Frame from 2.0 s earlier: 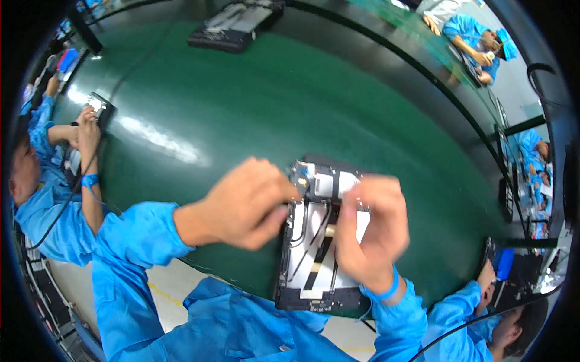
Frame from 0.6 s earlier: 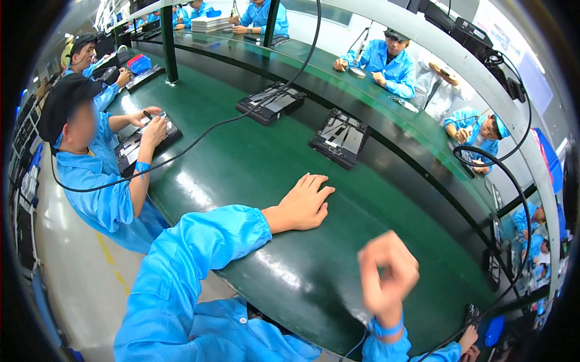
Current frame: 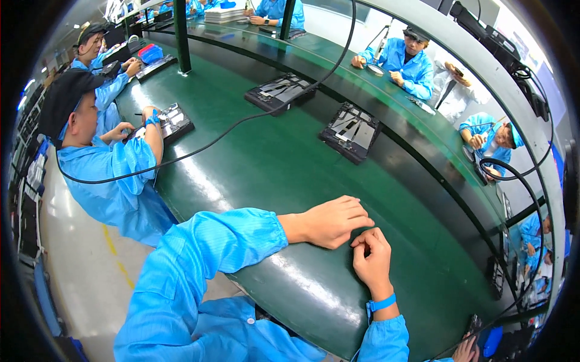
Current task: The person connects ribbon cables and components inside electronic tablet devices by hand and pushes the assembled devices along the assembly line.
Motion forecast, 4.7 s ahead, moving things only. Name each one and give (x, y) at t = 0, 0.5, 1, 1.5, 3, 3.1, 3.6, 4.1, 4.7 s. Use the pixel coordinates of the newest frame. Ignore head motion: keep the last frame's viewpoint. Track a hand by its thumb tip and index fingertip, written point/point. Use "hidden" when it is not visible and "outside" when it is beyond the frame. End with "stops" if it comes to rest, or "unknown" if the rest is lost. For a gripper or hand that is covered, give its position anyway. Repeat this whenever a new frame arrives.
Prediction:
left hand: (349, 230)/(368, 221) (359, 242)/(359, 241) (358, 240)/(352, 243) (372, 239)/(384, 220) (374, 233)/(378, 236) (372, 233)/(377, 236) (376, 238)/(383, 240) (379, 241)/(386, 242) (392, 236)/(395, 244)
right hand: (360, 244)/(356, 245) (370, 249)/(367, 250) (374, 251)/(371, 252) (381, 248)/(378, 250) (412, 256)/(405, 273) (409, 257)/(401, 273) (417, 249)/(407, 240) (411, 260)/(408, 261) (412, 260)/(407, 263)

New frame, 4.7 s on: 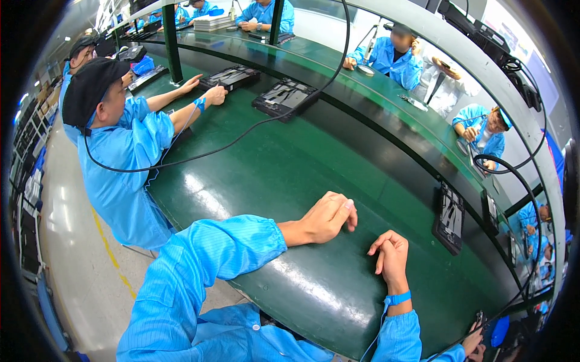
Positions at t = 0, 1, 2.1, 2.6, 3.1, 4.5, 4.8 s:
left hand: (349, 209)/(355, 219) (344, 212)/(366, 200) (355, 217)/(361, 198) (339, 222)/(358, 197) (334, 223)/(355, 208) (332, 221)/(350, 212) (333, 222)/(350, 213)
right hand: (383, 241)/(376, 244) (387, 241)/(394, 210) (415, 240)/(404, 219) (424, 233)/(413, 208) (438, 219)/(429, 203) (444, 220)/(428, 213) (442, 218)/(426, 206)

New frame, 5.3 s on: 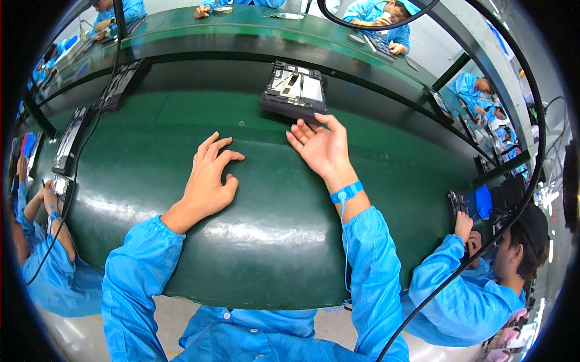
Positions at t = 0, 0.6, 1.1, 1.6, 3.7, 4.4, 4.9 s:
open tablet with ribbon cables on black tray: (295, 92) (287, 219) (286, 237) (281, 243) (259, 259) (255, 257) (251, 256)
left hand: (226, 178)/(239, 157) (222, 159)/(226, 138) (245, 192)/(255, 164) (246, 196)/(255, 159) (225, 243)/(259, 192) (231, 241)/(255, 184) (233, 244)/(251, 185)
right hand: (319, 116)/(307, 120) (319, 291)/(312, 286) (334, 198)/(336, 185) (311, 178)/(314, 183) (268, 238)/(265, 228) (251, 237)/(252, 228) (247, 230)/(251, 225)

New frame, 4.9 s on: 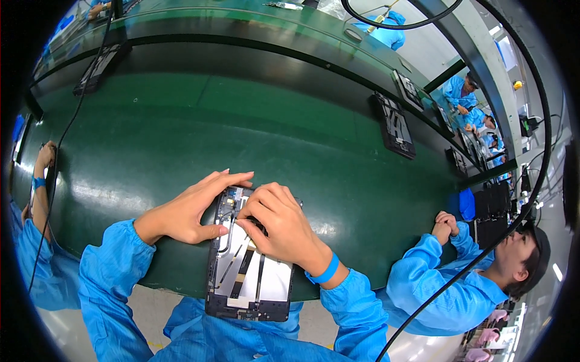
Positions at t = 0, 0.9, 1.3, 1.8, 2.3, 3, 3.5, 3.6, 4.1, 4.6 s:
open tablet with ribbon cables on black tray: (252, 254) (250, 253) (250, 253) (248, 252) (243, 252) stops
left hand: (225, 238)/(247, 176) (221, 232)/(245, 173) (216, 228)/(244, 170) (209, 225)/(246, 174) (205, 225)/(245, 171) stops
right hand: (241, 223)/(246, 218) (243, 224)/(240, 217) (238, 228)/(240, 218) (240, 223)/(240, 213) (245, 210)/(246, 201) (246, 203)/(246, 200) stops

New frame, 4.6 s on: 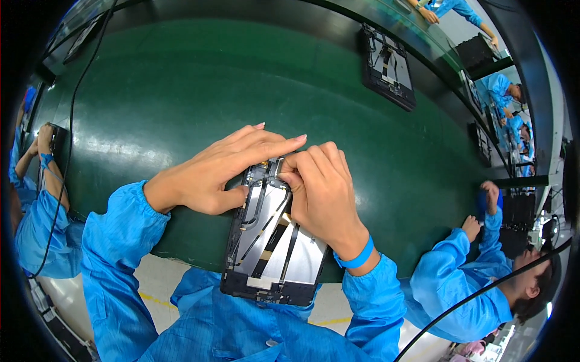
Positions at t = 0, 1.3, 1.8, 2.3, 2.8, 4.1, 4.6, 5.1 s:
open tablet with ribbon cables on black tray: (275, 231) (275, 224) (281, 214) (283, 217) (283, 219) (288, 227) stops
left hand: (234, 196)/(299, 144) (248, 177)/(292, 130) (226, 195)/(245, 188) (228, 204)/(249, 190) (230, 228)/(247, 189) (257, 257)/(289, 232) (263, 243)/(268, 221) (268, 220)/(271, 205)
right hand: (289, 172)/(291, 172) (294, 194)/(294, 191) (287, 205)/(289, 198) (289, 219)/(283, 203) (290, 206)/(288, 199) (333, 221)/(335, 205) (334, 206)/(334, 189) (334, 207)/(332, 190)

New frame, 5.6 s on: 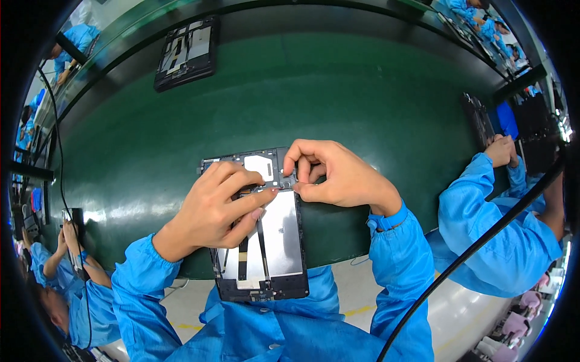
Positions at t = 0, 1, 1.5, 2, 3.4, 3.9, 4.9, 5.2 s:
left hand: (252, 212)/(270, 195) (249, 213)/(273, 195) (257, 216)/(274, 187) (260, 214)/(275, 191) (261, 210)/(275, 193) (265, 210)/(279, 193) (203, 231)/(219, 216) (205, 273)/(211, 251)
right hand: (297, 193)/(290, 174) (299, 186)/(292, 172) (277, 175)/(285, 156) (271, 174)/(277, 168) (295, 190)/(268, 154) (292, 188)/(270, 151) (295, 179)/(276, 145) (291, 186)/(272, 179)

